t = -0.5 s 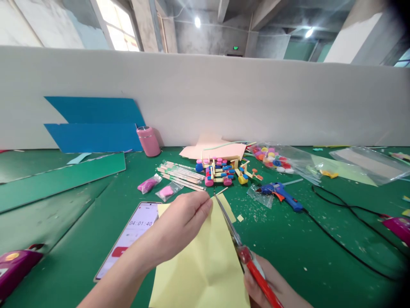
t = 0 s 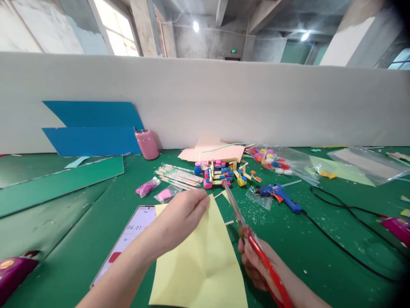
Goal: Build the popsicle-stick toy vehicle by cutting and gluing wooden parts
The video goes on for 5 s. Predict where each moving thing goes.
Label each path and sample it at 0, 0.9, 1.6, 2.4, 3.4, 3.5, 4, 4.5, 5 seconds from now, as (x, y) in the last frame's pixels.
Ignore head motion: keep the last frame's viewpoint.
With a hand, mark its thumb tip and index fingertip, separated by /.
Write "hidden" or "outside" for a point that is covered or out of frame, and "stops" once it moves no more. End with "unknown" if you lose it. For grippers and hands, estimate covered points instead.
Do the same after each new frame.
red and yellow handled scissors: (246, 232) (279, 227) (303, 226) (276, 229) (268, 232) (268, 232) (273, 231) (276, 232) (281, 275)
large yellow paper sheet: (197, 258) (175, 162) (172, 182) stops
small yellow paper strip: hidden (267, 228) (272, 230) (245, 294) (240, 254) (240, 255) (233, 260) (235, 260) (231, 239)
left hand: (210, 197)/(200, 213) (189, 146)/(190, 139) (276, 241)/(272, 212) (256, 271)/(265, 300) (243, 256)/(248, 270) (242, 253)/(244, 274) (232, 252)/(235, 281) (235, 255)/(238, 272) (232, 236)/(230, 244)
right hand: (242, 240)/(239, 253) (269, 235)/(270, 241) (306, 255)/(286, 252) (275, 237)/(275, 226) (246, 267)/(247, 287) (244, 272)/(245, 294) (287, 239)/(286, 227) (288, 247)/(282, 230) outside/(269, 268)

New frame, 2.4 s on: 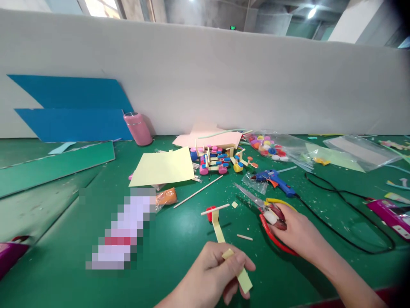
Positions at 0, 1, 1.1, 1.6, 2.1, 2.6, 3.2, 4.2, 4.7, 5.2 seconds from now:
red and yellow handled scissors: (269, 211) (263, 214) (263, 214) (266, 214) (269, 214) (274, 253) (267, 257) hidden hidden (267, 253)
small yellow paper strip: (238, 270) (234, 235) (234, 235) (227, 241) (229, 240) (225, 221) (233, 217) (240, 218) (241, 218) (243, 217)
left hand: (249, 250)/(256, 275) (237, 237)/(241, 249) (236, 234)/(238, 252) (226, 233)/(228, 259) (229, 236)/(231, 251) (227, 218)/(225, 226) (232, 214)/(234, 224) (242, 215)/(241, 230) (242, 213)/(242, 229) (245, 213)/(244, 229)
right hand: (268, 219)/(268, 209) (239, 246)/(240, 264) (237, 251)/(238, 270) (279, 221)/(279, 210) (280, 227)/(274, 212) (273, 293)/(261, 247) outside/(250, 255) unknown

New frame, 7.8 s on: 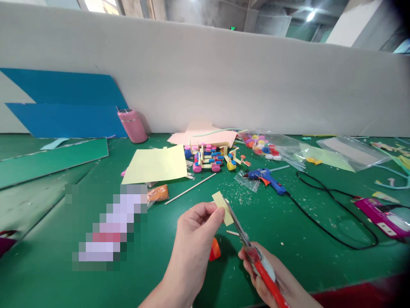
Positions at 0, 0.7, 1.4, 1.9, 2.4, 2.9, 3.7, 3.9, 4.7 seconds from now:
red and yellow handled scissors: hidden (251, 252) (253, 254) (254, 256) (253, 255) (252, 255) (281, 222) (277, 214) (271, 213)
small yellow paper strip: (223, 209) (224, 209) (222, 208) (222, 206) (222, 207) (222, 207) (236, 232) (240, 243) (226, 232)
left hand: (226, 208)/(224, 216) (227, 208)/(225, 218) (224, 204)/(224, 214) (224, 204)/(223, 213) (225, 205)/(224, 215) (224, 205)/(224, 216) (237, 220)/(235, 240) (243, 233)/(237, 256) (241, 238)/(238, 241)

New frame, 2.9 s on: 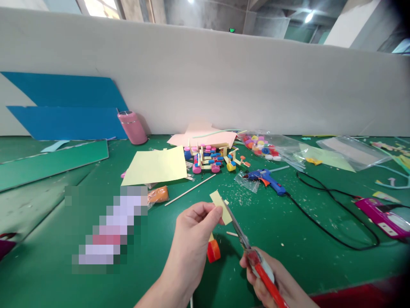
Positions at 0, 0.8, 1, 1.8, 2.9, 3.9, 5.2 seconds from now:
red and yellow handled scissors: (252, 256) (280, 222) (276, 215) (270, 214) (251, 264) (252, 261) (264, 231)
small yellow paper strip: (221, 208) (236, 233) (239, 245) (226, 233) (214, 216) (218, 218) (235, 230)
left hand: (223, 206)/(223, 217) (237, 221)/(234, 242) (243, 234)/(237, 257) (241, 239)/(238, 242) (226, 214)/(226, 212) (230, 216)/(231, 217) (239, 234)/(237, 245)
right hand: (261, 279)/(246, 264) (260, 239)/(257, 227) (253, 231)/(254, 219) (242, 225)/(250, 216) (249, 254)/(237, 267) (242, 253)/(239, 272) (242, 243)/(244, 235)

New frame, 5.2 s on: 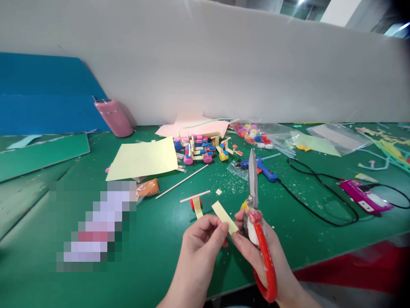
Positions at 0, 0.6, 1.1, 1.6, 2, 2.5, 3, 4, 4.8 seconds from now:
red and yellow handled scissors: (254, 217) (251, 251) (247, 250) (246, 249) (245, 249) (245, 249) (248, 231) (253, 205) (253, 201)
small yellow paper strip: (225, 218) (214, 195) (215, 194) (215, 195) (215, 195) (215, 196) (216, 196) (183, 220) (218, 216)
left hand: (229, 222)/(227, 233) (215, 197)/(213, 211) (218, 196)/(214, 210) (218, 198)/(214, 211) (217, 198)/(214, 211) (219, 199)/(215, 211) (219, 199)/(215, 212) (187, 224)/(183, 238) (219, 217)/(214, 230)
right hand: (232, 231)/(235, 222) (241, 249)/(240, 263) (239, 249)/(229, 259) (241, 254)/(229, 257) (236, 249)/(226, 258) (239, 247)/(231, 259) unknown

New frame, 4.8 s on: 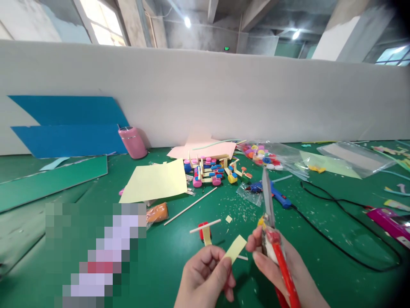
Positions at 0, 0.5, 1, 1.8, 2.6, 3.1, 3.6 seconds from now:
red and yellow handled scissors: (271, 236) hidden hidden (280, 263) (278, 224) (264, 222) (261, 221)
small yellow paper strip: (233, 252) (240, 223) (247, 224) (246, 221) (200, 220) (171, 219) (218, 249)
left hand: (235, 254)/(229, 269) (237, 227)/(236, 237) (246, 224)/(247, 237) (244, 220)/(245, 234) unknown

